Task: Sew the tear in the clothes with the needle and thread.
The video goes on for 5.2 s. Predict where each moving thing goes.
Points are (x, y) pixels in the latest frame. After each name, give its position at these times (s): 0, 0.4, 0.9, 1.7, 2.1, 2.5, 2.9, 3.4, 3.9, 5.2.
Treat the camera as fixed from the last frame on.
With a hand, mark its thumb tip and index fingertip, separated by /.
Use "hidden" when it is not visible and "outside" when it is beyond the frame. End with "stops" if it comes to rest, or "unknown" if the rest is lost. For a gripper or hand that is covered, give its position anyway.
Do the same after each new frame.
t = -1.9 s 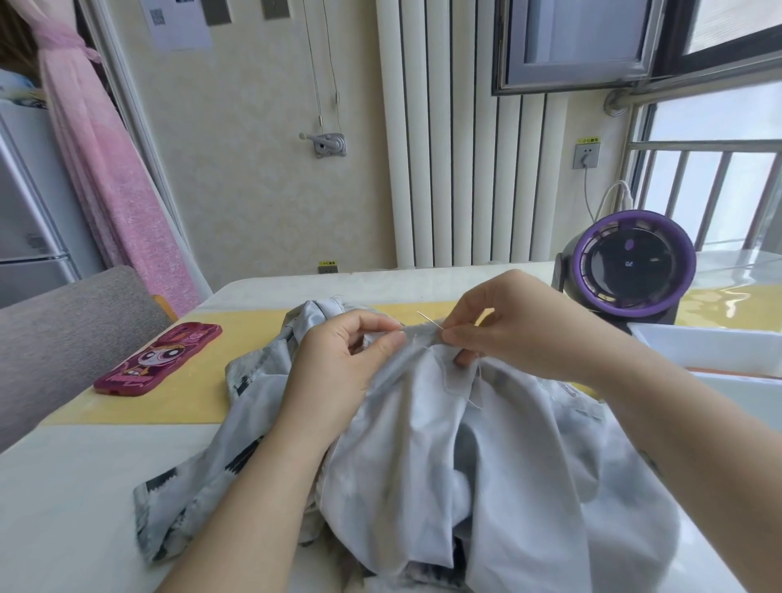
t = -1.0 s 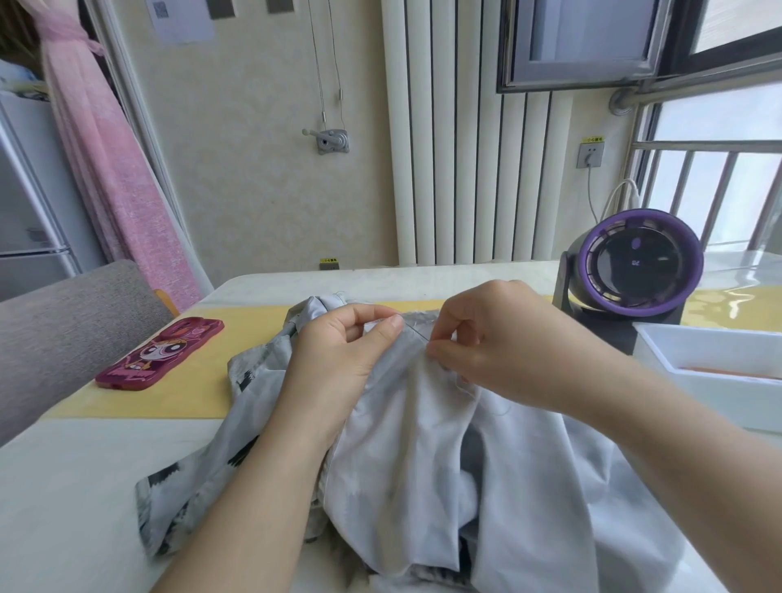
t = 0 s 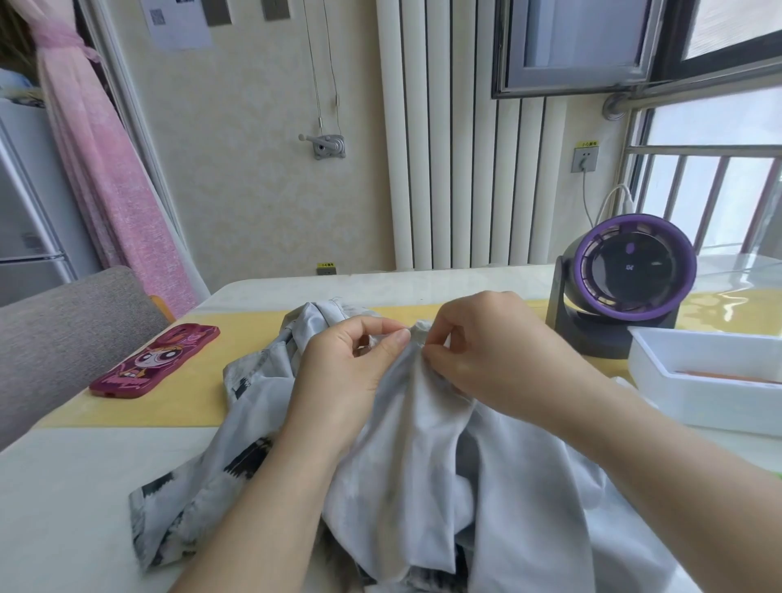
sewing needle with white thread: (419, 341) (404, 332) (423, 315) (455, 288) (510, 259) (546, 230) (499, 259) (442, 294) hidden (439, 328)
left hand: (409, 329)/(410, 333) (397, 317)/(403, 318) (433, 316)/(427, 316) (426, 320)/(431, 316) (426, 317)/(430, 314) (423, 315)/(428, 311) (431, 313)/(430, 309) (416, 330)/(415, 314) (422, 326)/(425, 315) (424, 333)/(424, 312)
right hand: (432, 341)/(425, 354) (410, 374)/(404, 363) (424, 285)/(430, 329) (456, 260)/(445, 286) (520, 244)/(515, 254) (522, 224)/(507, 238) (450, 261)/(441, 301) (444, 298)/(452, 326) (451, 285)/(427, 281) (448, 321)/(429, 329)

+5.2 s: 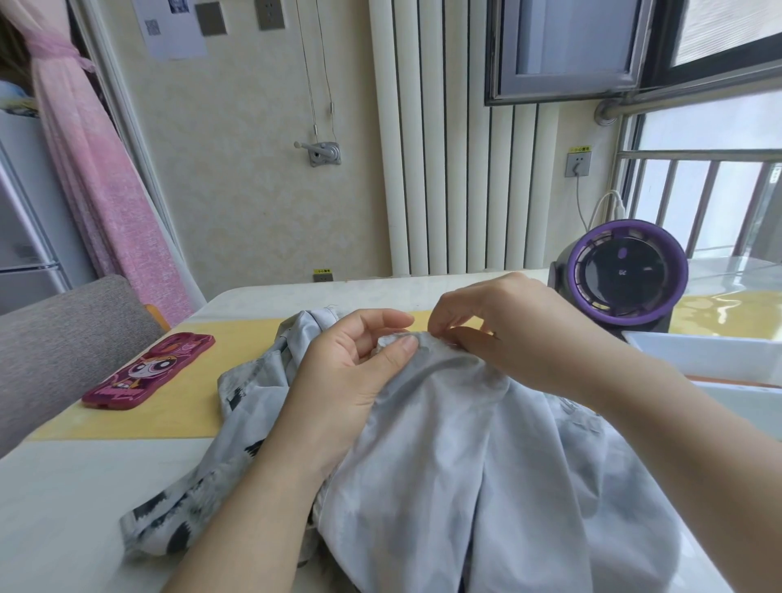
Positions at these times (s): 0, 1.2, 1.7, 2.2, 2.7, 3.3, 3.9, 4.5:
sewing needle with white thread: (433, 336) (497, 204) (434, 299) (435, 301) (413, 347) (414, 349) (399, 339) (395, 316)
left hand: (417, 342)/(416, 320) (385, 340)/(381, 323) (399, 330)/(393, 305) (399, 333)/(389, 307) (394, 331)/(386, 306) (400, 330)/(397, 310) (397, 323)/(391, 301) (406, 325)/(398, 303)
right hand: (442, 329)/(423, 337) (479, 215)/(482, 220) (426, 325)/(435, 330) (441, 316)/(440, 324) (426, 350)/(431, 368) (424, 353)/(420, 355) (403, 351)/(395, 348) (403, 326)/(424, 327)

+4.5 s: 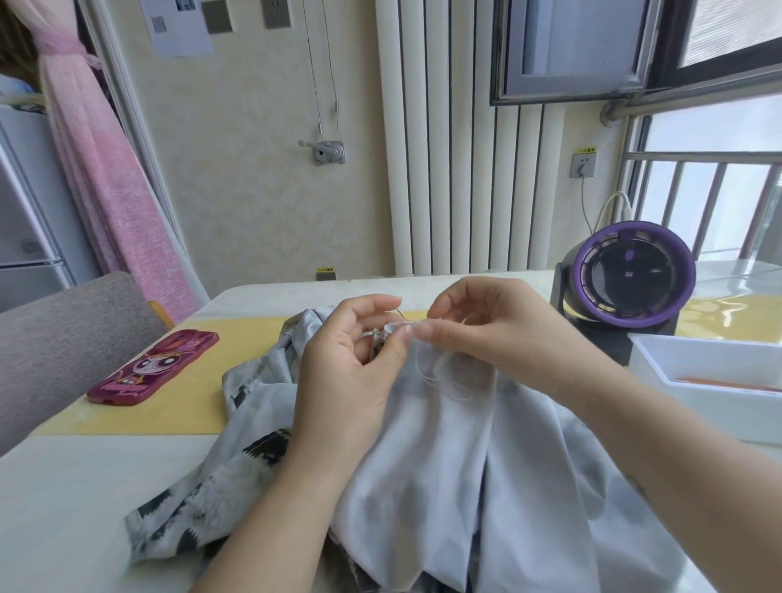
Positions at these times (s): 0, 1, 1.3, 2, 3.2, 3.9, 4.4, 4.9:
sewing needle with white thread: (402, 315) (521, 255) (496, 278) (439, 332) hidden (493, 211) (448, 284) (432, 318)
left hand: (413, 325)/(405, 302) (412, 325)/(405, 299) (412, 325)/(404, 297) (411, 334)/(408, 303) (414, 335)/(408, 303) (397, 334)/(388, 314) (398, 330)/(391, 308) (421, 339)/(404, 310)
right hand: (410, 325)/(431, 327) (496, 265)/(490, 267) (433, 294)/(437, 313) (451, 321)/(439, 325) (442, 325)/(411, 324) (459, 237)/(472, 246) (439, 296)/(450, 303) (441, 333)/(442, 338)

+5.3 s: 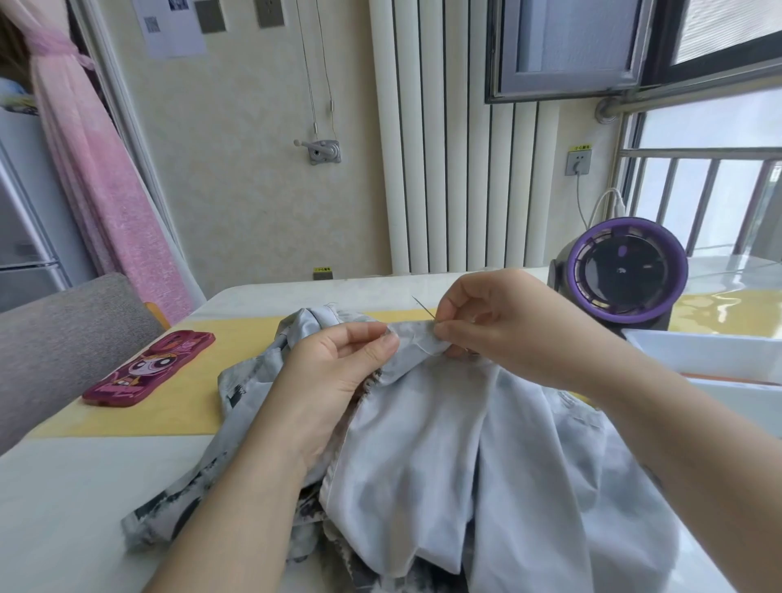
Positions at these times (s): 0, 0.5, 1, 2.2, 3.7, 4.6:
sewing needle with white thread: (426, 311) (417, 314) (414, 346) (406, 330) (482, 268) hidden
left hand: (402, 344)/(400, 332) (397, 333)/(398, 328) (392, 329)/(387, 310) (397, 316)/(389, 293) (403, 324)/(397, 298) (408, 342)/(414, 327)
right hand: (436, 325)/(438, 329) (426, 330)/(431, 338) (431, 355)/(435, 371) (412, 345)/(413, 338) (471, 256)/(469, 268) (436, 336)/(421, 342)

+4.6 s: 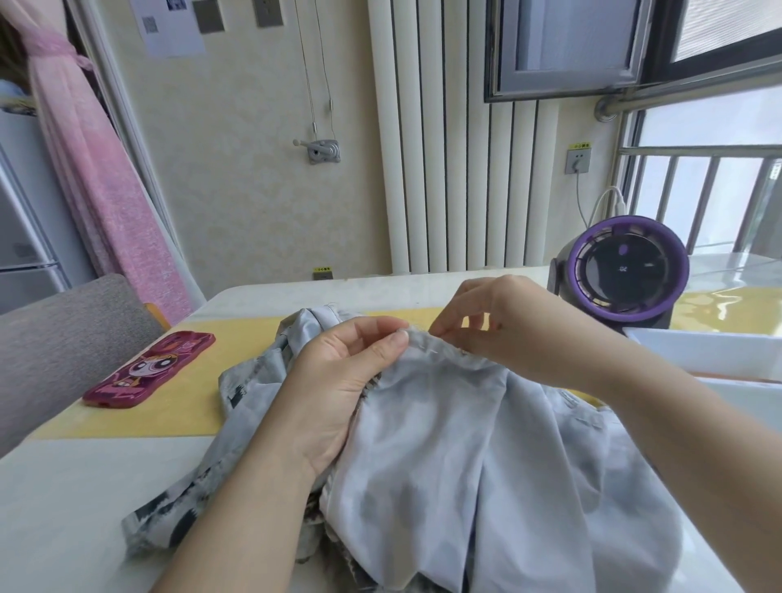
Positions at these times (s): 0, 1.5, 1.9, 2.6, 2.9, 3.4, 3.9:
sewing needle with white thread: hidden (385, 329) (432, 258) (425, 304) (425, 302) (411, 305) (403, 347)
left hand: (410, 341)/(415, 327) (404, 328)/(394, 303) (407, 328)/(389, 305) (401, 323)/(391, 298) (401, 338)/(398, 315) (398, 332)/(397, 321) (385, 325)/(390, 317)
right hand: (437, 336)/(422, 342) (400, 335)/(394, 328) (414, 284)/(418, 294) (415, 329)/(424, 337) (424, 326)/(429, 337) (415, 324)/(415, 332) (419, 361)/(415, 374)

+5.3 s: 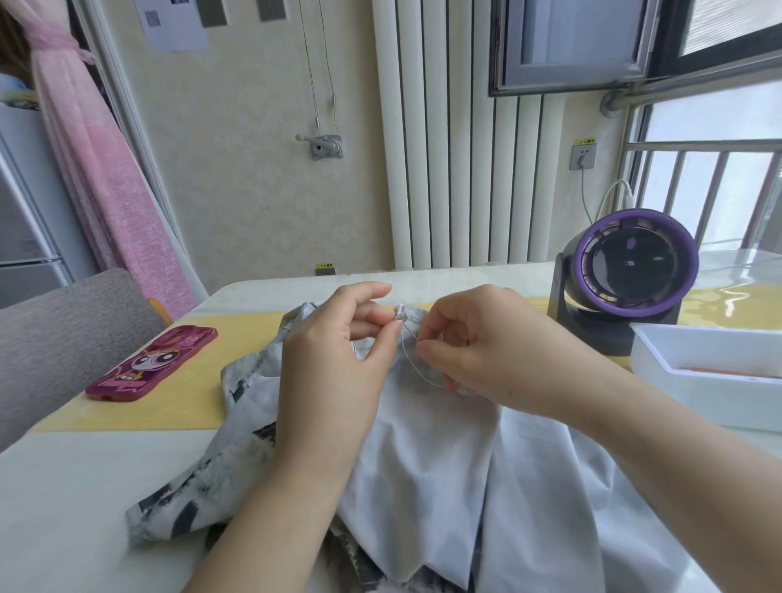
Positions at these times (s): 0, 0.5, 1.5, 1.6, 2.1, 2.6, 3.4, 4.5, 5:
sewing needle with white thread: (409, 330) (416, 323) (427, 303) (435, 303) (440, 301) (479, 273) hidden (429, 287) (433, 262)
left hand: (403, 320)/(399, 288) (414, 323)/(411, 288) (420, 321)/(405, 277) (420, 321)/(407, 278) (418, 313)/(400, 275) (419, 322)/(405, 280) (413, 329)/(402, 295) (380, 309)/(371, 287) (418, 317)/(405, 284)
right hand: (419, 339)/(424, 359) (418, 319)/(422, 330) (422, 289)/(414, 330) (417, 293)/(431, 343) (425, 290)/(434, 332) (475, 261)/(472, 269) (494, 254)/(478, 255) (442, 299)/(436, 318) (428, 276)/(414, 288)

